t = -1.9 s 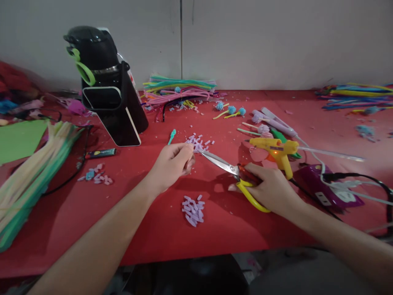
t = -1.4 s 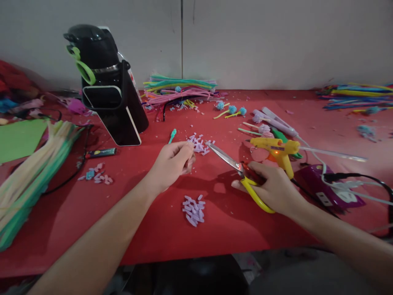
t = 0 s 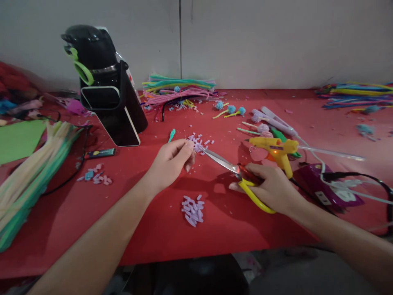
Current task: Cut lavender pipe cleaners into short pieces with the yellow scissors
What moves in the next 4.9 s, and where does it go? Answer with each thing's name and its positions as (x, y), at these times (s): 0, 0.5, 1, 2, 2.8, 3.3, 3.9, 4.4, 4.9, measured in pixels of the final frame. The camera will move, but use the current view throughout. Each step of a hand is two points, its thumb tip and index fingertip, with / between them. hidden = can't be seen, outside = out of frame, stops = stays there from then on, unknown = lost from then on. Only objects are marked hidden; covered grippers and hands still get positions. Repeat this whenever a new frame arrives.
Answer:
yellow-handled scissors: (236, 170) (236, 170) (236, 170) (236, 170) (236, 170) (237, 169) (238, 170) (248, 170) (262, 169)
short lavender pipe cleaner piece: (196, 145) (196, 146) (196, 145) (196, 146) (197, 146) (195, 146) (188, 200) hidden hidden
left hand: (193, 143)/(191, 160) (194, 143)/(192, 161) (193, 143)/(192, 162) (194, 143)/(191, 162) (194, 144)/(193, 160) (192, 145)/(191, 160) (188, 194)/(174, 209) (191, 147)/(195, 143) (199, 146)/(200, 146)
right hand: (228, 186)/(258, 185) (228, 185)/(259, 184) (227, 185)/(258, 184) (227, 184)/(257, 185) (228, 185)/(257, 185) (229, 182)/(257, 183) (232, 186)/(252, 183) (241, 184)/(266, 185) (255, 184)/(285, 187)

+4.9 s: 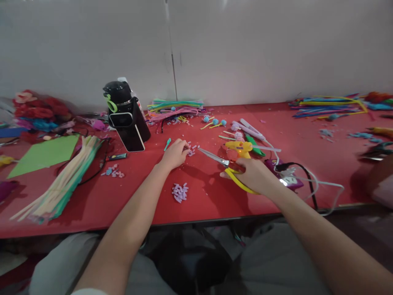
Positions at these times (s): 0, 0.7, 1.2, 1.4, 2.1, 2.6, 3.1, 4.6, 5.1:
yellow-handled scissors: (227, 163) (221, 161) (203, 164) (203, 164) (203, 166) stops
short lavender pipe cleaner piece: hidden (177, 148) (169, 163) (171, 159) stops
left hand: (188, 150)/(189, 150) (177, 147)/(175, 149) (168, 163)/(168, 161) (170, 156)/(170, 163) stops
right hand: (222, 174)/(242, 175) (215, 172)/(235, 172) (198, 175)/(216, 173) (200, 175)/(217, 172) (200, 177)/(214, 175) stops

